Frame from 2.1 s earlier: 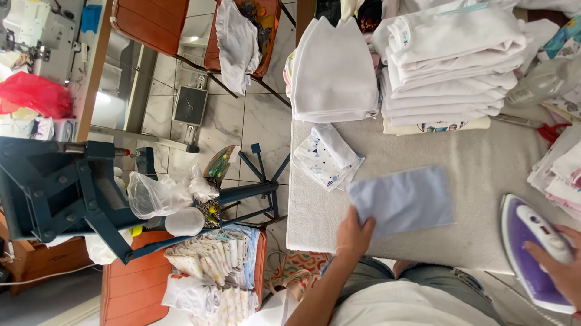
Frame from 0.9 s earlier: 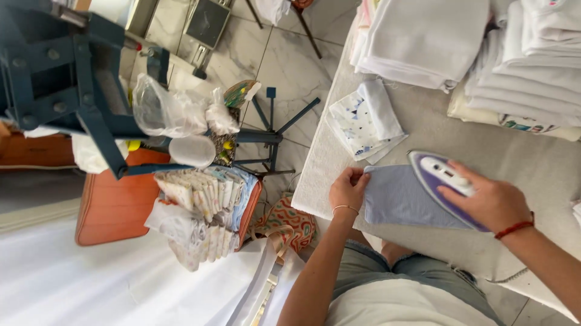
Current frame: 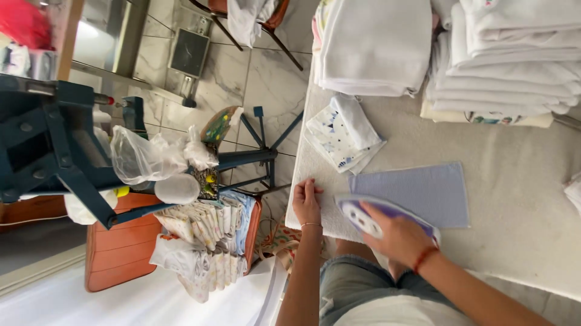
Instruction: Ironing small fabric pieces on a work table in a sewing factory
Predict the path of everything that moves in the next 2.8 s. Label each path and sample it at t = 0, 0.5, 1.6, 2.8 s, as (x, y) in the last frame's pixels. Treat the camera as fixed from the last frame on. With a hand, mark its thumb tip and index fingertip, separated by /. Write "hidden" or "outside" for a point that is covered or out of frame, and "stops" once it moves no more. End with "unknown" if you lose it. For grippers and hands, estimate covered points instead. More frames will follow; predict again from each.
purple and white iron: (386, 220) (453, 198) (428, 201) (414, 216)
right hand: (362, 236)/(361, 203) (446, 190)/(463, 165) (419, 204)/(423, 173) (394, 235)/(386, 206)

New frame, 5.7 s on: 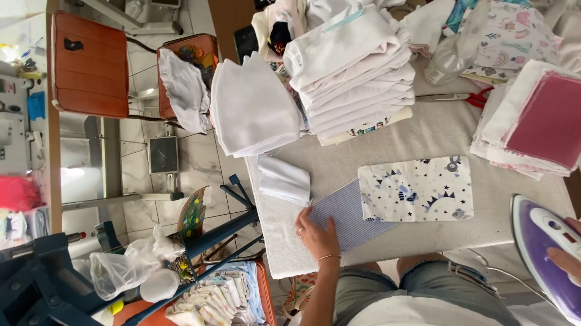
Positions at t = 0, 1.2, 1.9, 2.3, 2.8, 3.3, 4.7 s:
purple and white iron: (549, 254) (426, 186) (410, 181) (439, 190) (398, 208) (390, 186) (372, 182)
light blue striped fabric piece: (350, 216) (313, 224) stops
white fabric piece with navy print: (416, 189) (416, 189) (416, 189) (414, 189) (419, 189) (416, 187) (418, 175)
left hand: (329, 221)/(313, 210) (363, 216)/(359, 220) (356, 227)/(350, 218) (371, 215)/(364, 215) (360, 207)/(354, 205) (357, 208)/(353, 208) (348, 196)/(349, 196)
right hand: (549, 249)/(565, 219) (413, 183)/(418, 157) (401, 181)/(402, 153) (432, 179)/(448, 163) (394, 208)/(396, 181) (380, 185)/(383, 163) (366, 164)/(381, 153)

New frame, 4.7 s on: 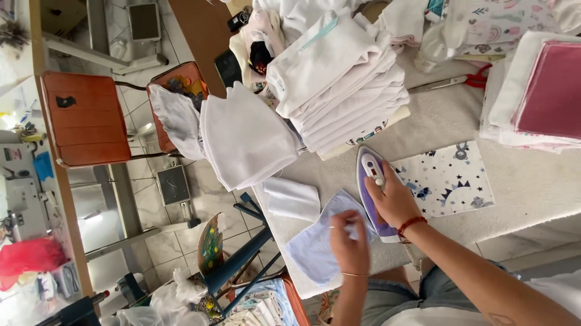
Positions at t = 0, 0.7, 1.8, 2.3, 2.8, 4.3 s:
purple and white iron: (379, 195) (394, 207) (435, 176) (470, 187) (426, 188) (413, 199)
left hand: (356, 217)/(357, 216) (423, 225)/(421, 208) (457, 157)/(436, 164) (520, 204)/(535, 205) (462, 208)/(476, 200) (445, 209)/(459, 199)
right hand: (369, 178)/(383, 161) (411, 212)/(405, 193) (428, 171)/(423, 145) (469, 212)/(460, 187) (435, 210)/(422, 189) (390, 221)/(374, 203)

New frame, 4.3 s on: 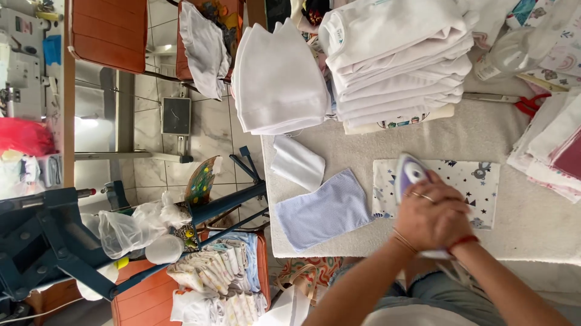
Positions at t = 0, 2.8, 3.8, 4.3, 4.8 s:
purple and white iron: (419, 199) hidden hidden hidden (517, 215)
white fabric piece with navy print: (438, 192) (323, 224) (313, 220) stops
blue fabric piece with white backing: (297, 163) (297, 163) (295, 167) (299, 167) (395, 227)
left hand: (456, 215)/(471, 211) (284, 223)/(283, 220) (278, 174)/(269, 174) (291, 164)/(274, 154) (377, 244)/(386, 212)
right hand: (384, 215)/(376, 193) (403, 214)/(409, 202) (365, 205)/(366, 198) (362, 200)/(354, 192) (406, 236)/(402, 220)

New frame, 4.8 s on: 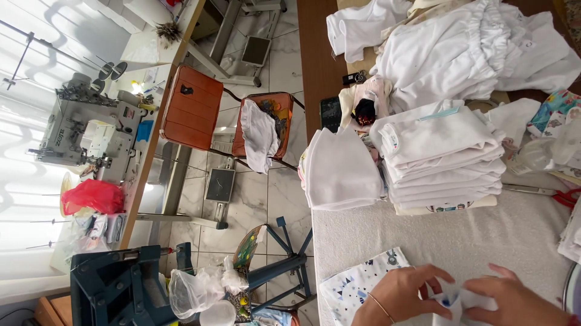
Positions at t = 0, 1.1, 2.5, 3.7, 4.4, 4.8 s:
purple and white iron: (576, 292) outside (455, 263) (514, 284) (470, 285) (473, 286)
blue fabric piece with white backing: (454, 303) (485, 277) stops
left hand: (444, 314)/(449, 283) (427, 270)/(419, 268) (377, 293)/(377, 287) (387, 301)/(392, 301) (386, 310)/(393, 310) (391, 307)/(398, 309)
right hand: (466, 316)/(459, 299) outside (450, 261)/(455, 237) (503, 281)/(512, 255) (449, 286)/(450, 257) (452, 284)/(461, 259)

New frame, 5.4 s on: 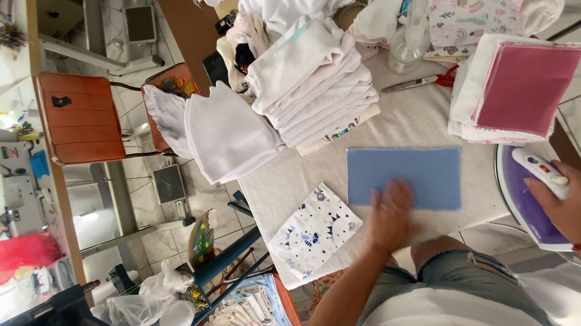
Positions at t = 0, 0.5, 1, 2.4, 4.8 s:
blue fabric piece with white backing: (404, 178) (404, 178) (393, 180) (320, 230) hidden
left hand: (421, 227)/(410, 195) (420, 243)/(431, 223) (378, 217)/(391, 224) (296, 262)/(271, 263) unknown
right hand: (532, 185)/(550, 166) (463, 192)/(468, 191) (413, 195)/(422, 189) (341, 263)/(335, 258) (439, 240)/(416, 205)

